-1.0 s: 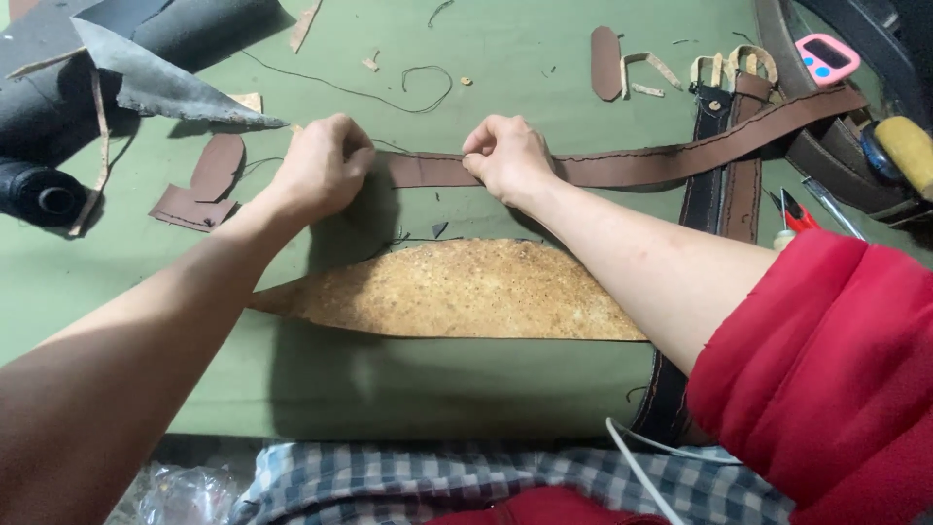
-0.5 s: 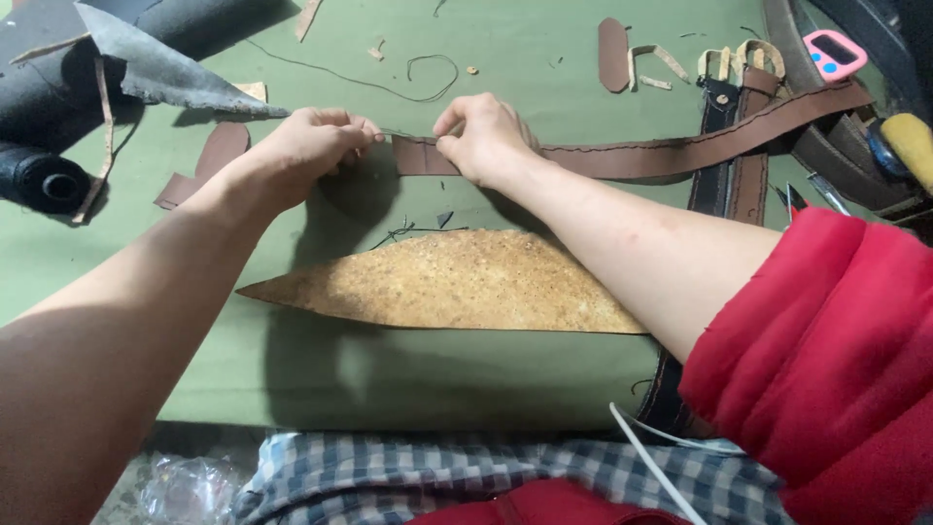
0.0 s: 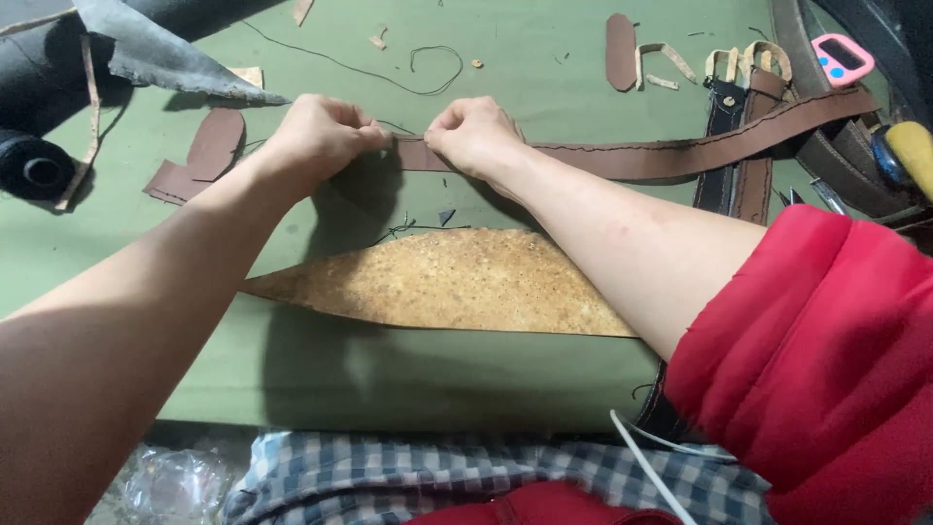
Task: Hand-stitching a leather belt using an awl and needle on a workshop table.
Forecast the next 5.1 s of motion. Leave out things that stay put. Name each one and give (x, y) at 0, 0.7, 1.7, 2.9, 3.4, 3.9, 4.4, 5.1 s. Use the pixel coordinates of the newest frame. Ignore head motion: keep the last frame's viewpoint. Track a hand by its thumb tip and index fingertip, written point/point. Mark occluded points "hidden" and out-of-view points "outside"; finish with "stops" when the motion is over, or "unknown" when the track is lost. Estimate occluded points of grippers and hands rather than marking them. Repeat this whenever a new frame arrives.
long brown leather belt strap: (636, 160) (637, 164) (644, 166) (647, 164) (645, 164) (645, 163) (672, 161) (654, 160)
black stitching thread with needle: (405, 133) (408, 131) (419, 194) (420, 235) (474, 211) (492, 209) (505, 185) (505, 185)
left hand: (390, 134)/(375, 145) (378, 141)/(380, 145) (379, 141)/(383, 145) (403, 141)/(402, 139) (409, 143)/(401, 142) (406, 141)/(401, 142) (404, 144)/(403, 144) (411, 138)/(406, 142)
right hand: (430, 138)/(431, 140) (439, 141)/(435, 138) (442, 143)/(438, 143) (422, 189)/(427, 193) (484, 170)/(474, 175) (506, 167)/(503, 170) (560, 170)/(554, 167) (785, 274)/(823, 241)

